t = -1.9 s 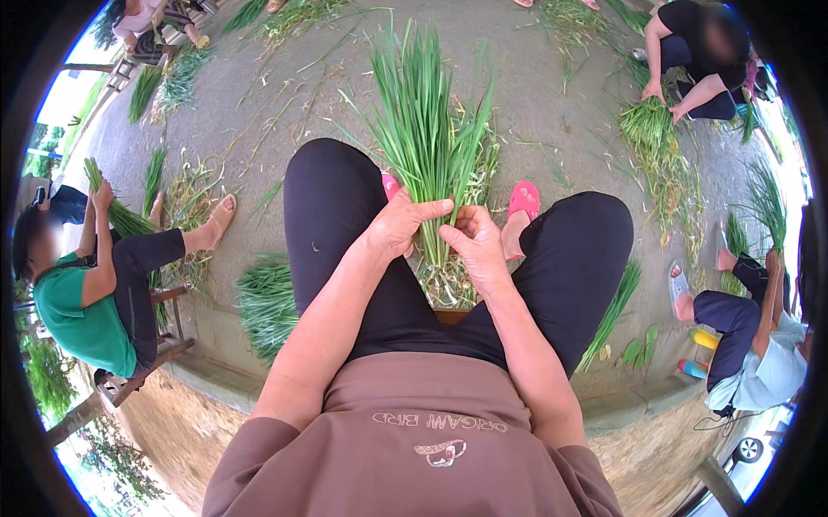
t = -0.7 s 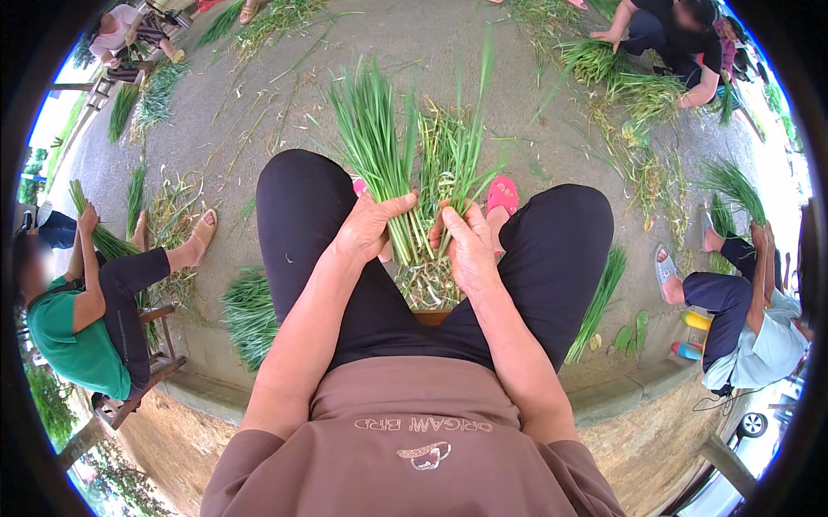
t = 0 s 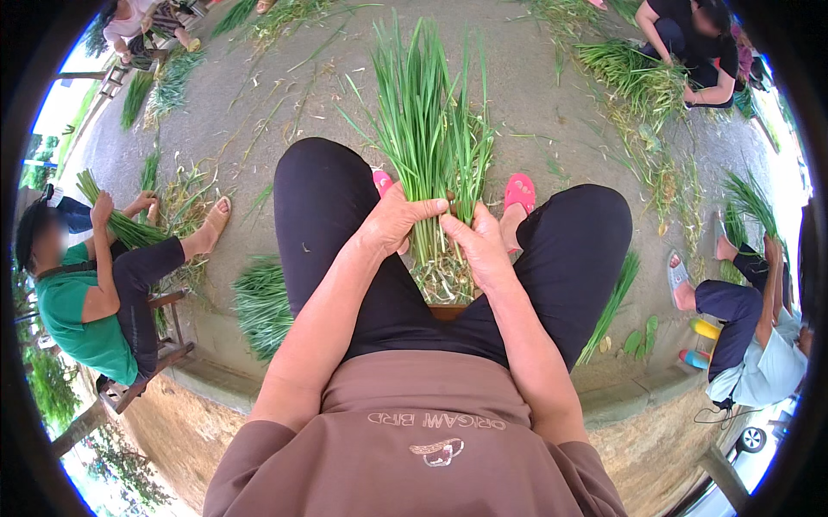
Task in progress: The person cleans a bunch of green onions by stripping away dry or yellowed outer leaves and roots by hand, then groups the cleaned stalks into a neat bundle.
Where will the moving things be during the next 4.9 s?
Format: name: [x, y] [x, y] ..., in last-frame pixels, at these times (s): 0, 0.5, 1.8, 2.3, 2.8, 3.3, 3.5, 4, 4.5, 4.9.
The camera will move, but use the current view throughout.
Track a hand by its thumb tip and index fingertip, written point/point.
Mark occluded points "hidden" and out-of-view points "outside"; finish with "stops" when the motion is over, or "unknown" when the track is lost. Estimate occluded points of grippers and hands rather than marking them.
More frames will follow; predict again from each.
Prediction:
bunch of green onions: [417, 142] [382, 156] [390, 153] [413, 149] [414, 142] [406, 145] [410, 145] [410, 144] [402, 146] [409, 145]
smaller bunch of green onions: [466, 162] [537, 184] [508, 180] [459, 173] [470, 164] [502, 188] [467, 165] [468, 168] [504, 181] [456, 165]
left hand: [448, 203]/[445, 181] [422, 180]/[417, 174] [427, 182]/[426, 179] [445, 195]/[449, 182] [442, 190]/[442, 183] [437, 186]/[439, 174] [444, 192]/[448, 175] [442, 192]/[448, 182] [431, 187]/[431, 176] [439, 191]/[445, 176]
right hand: [445, 216]/[448, 203] [509, 196]/[508, 190] [485, 198]/[481, 191] [438, 225]/[441, 212] [458, 209]/[452, 208] [472, 201]/[469, 200] [446, 214]/[447, 208] [456, 217]/[450, 211] [480, 204]/[477, 196] [428, 228]/[436, 212]

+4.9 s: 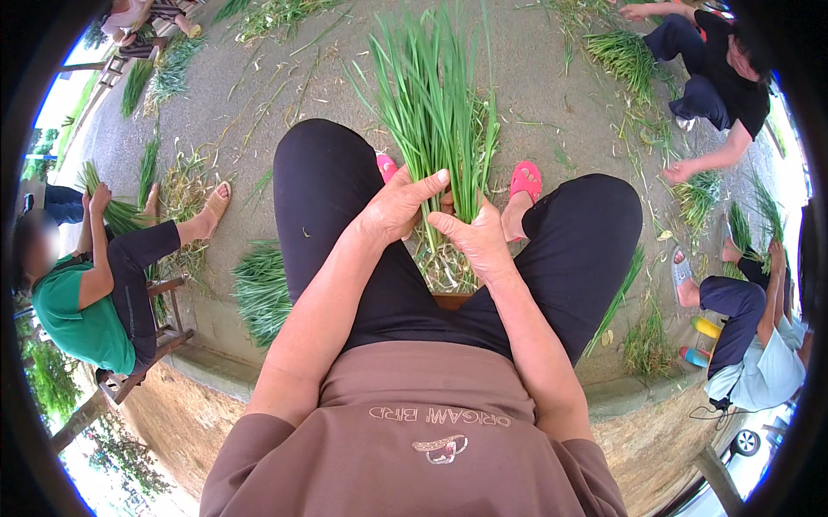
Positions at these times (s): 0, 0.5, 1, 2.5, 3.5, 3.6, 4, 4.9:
smaller bunch of green onions: [466, 149] [467, 152] [473, 151] [489, 152] [488, 151] [490, 151] [516, 157] [502, 155]
right hand: [435, 213]/[444, 196] [449, 205]/[449, 194] [469, 194]/[458, 193] [468, 194]/[464, 193] [463, 194]/[463, 200] [465, 193]/[465, 201] [487, 183]/[483, 189] [472, 191]/[471, 190]

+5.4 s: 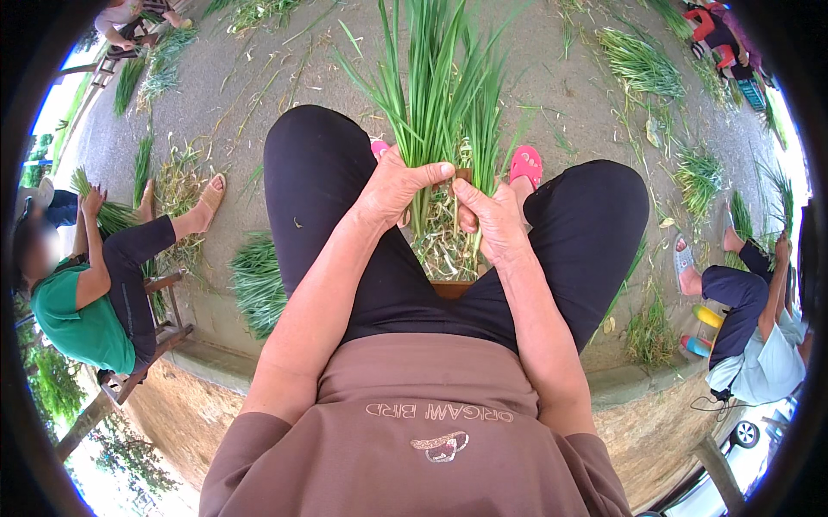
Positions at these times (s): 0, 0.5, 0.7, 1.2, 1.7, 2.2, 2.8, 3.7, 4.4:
bunch of green onions: [423, 116] [408, 119] [421, 116] [416, 116] [422, 117] [372, 113] [410, 115] [407, 107] [411, 99]
smaller bunch of green onions: [484, 140] [499, 140] [483, 134] [497, 138] [486, 135] [527, 148] [487, 134] [486, 128] [501, 131]
left hand: [454, 163]/[450, 152] [445, 152]/[447, 150] [453, 165]/[456, 156] [452, 162]/[453, 154] [452, 162]/[455, 156] [411, 130]/[416, 131] [445, 158]/[446, 152] [449, 159]/[448, 155] [448, 162]/[451, 159]
right hand: [460, 180]/[457, 180] [469, 175]/[466, 179] [461, 177]/[455, 184] [464, 177]/[462, 173] [465, 178]/[458, 181] [487, 173]/[490, 173] [463, 181]/[463, 185] [460, 188]/[465, 186] [476, 172]/[473, 181]

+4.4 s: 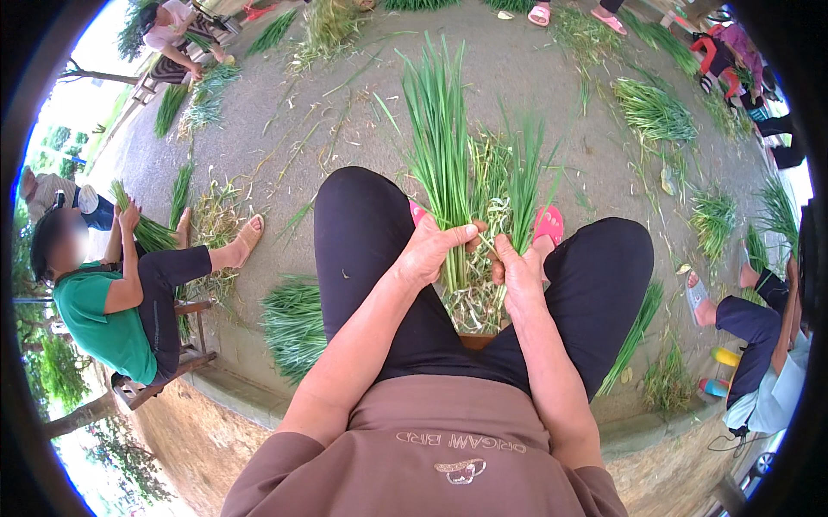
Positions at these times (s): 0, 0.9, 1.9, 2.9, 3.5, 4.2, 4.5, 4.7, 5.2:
bunch of green onions: [445, 168] [441, 174] [429, 172] [419, 171] [467, 190] [425, 182] [446, 182] [458, 186] [461, 192]
smaller bunch of green onions: [523, 196] [515, 201] [525, 204] [529, 210] [519, 196] [536, 205] [572, 202] [577, 203] [587, 211]
left hand: [476, 226]/[479, 223] [472, 224]/[477, 220] [464, 216]/[467, 213] [460, 212]/[463, 208] [485, 246]/[491, 228] [455, 215]/[449, 217] [472, 218]/[471, 215] [479, 211]/[491, 217] [487, 219]/[496, 219]
right hand: [500, 234]/[498, 242] [494, 237]/[486, 243] [500, 237]/[494, 245] [495, 242]/[499, 239] [494, 235]/[493, 235] [526, 224]/[512, 225] [531, 216]/[527, 201] [493, 227]/[499, 220] [524, 227]/[531, 220]

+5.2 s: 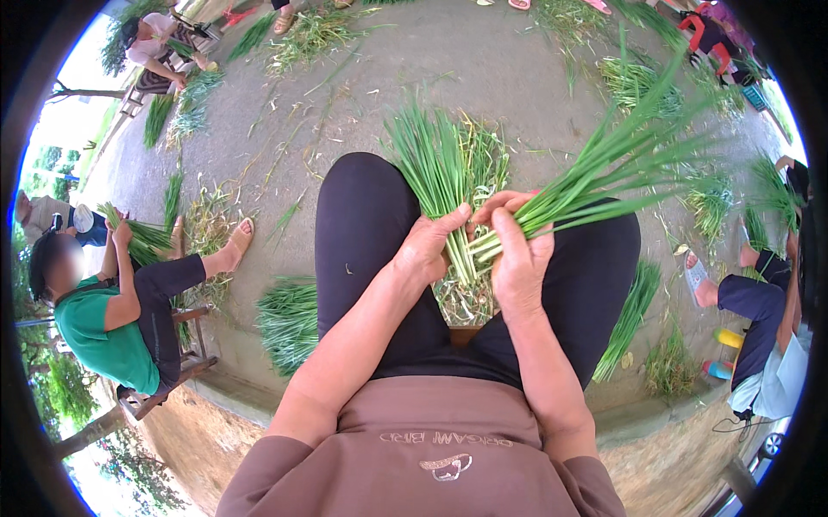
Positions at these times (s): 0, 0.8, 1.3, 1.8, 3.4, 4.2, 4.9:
bunch of green onions: [437, 181] [432, 168] [412, 169] [392, 175] [419, 172] [396, 179] [421, 169]
smaller bunch of green onions: [567, 194] [487, 177] [488, 169] [501, 167] [485, 183] [517, 186] [497, 171]
left hand: [465, 207]/[476, 207] [462, 212]/[462, 195] [443, 206]/[444, 196] [420, 195]/[428, 192] [454, 220]/[455, 199] [429, 210]/[427, 198] [451, 217]/[447, 204]
right hand: [500, 214]/[506, 207] [456, 229]/[464, 210] [467, 231]/[470, 219] [478, 222]/[480, 211] [457, 236]/[465, 220] [496, 212]/[496, 204] [475, 218]/[477, 209]

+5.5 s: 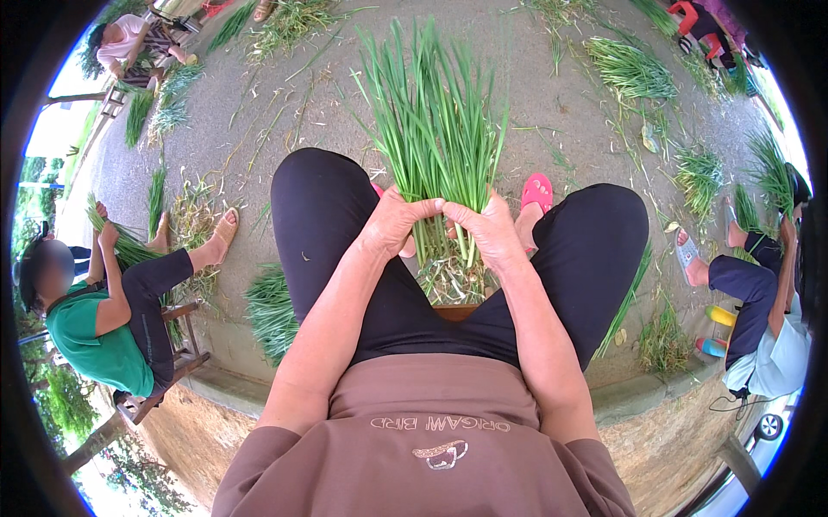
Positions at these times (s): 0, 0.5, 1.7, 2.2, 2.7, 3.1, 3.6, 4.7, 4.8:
bunch of green onions: [410, 149] [392, 160] [406, 152] [408, 157] [410, 160] [405, 162] [412, 171] [394, 167] [396, 165]
smaller bunch of green onions: [468, 153] [501, 147] [501, 155] [473, 156] [471, 163] [498, 162] [468, 152] [515, 161] [534, 165]
left hand: [444, 206]/[445, 187] [428, 187]/[422, 175] [440, 191]/[437, 185] [442, 191]/[436, 187] [432, 179]/[440, 191] [426, 174]/[439, 181] [443, 199]/[444, 179] [417, 192]/[416, 179] [417, 191]/[417, 180]
right hand: [448, 203]/[450, 190] [481, 184]/[480, 176] [476, 186]/[482, 178] [449, 200]/[455, 187] [452, 202]/[453, 193] [471, 189]/[472, 177] [446, 211]/[448, 179] [506, 176]/[499, 178] [530, 171]/[520, 171]

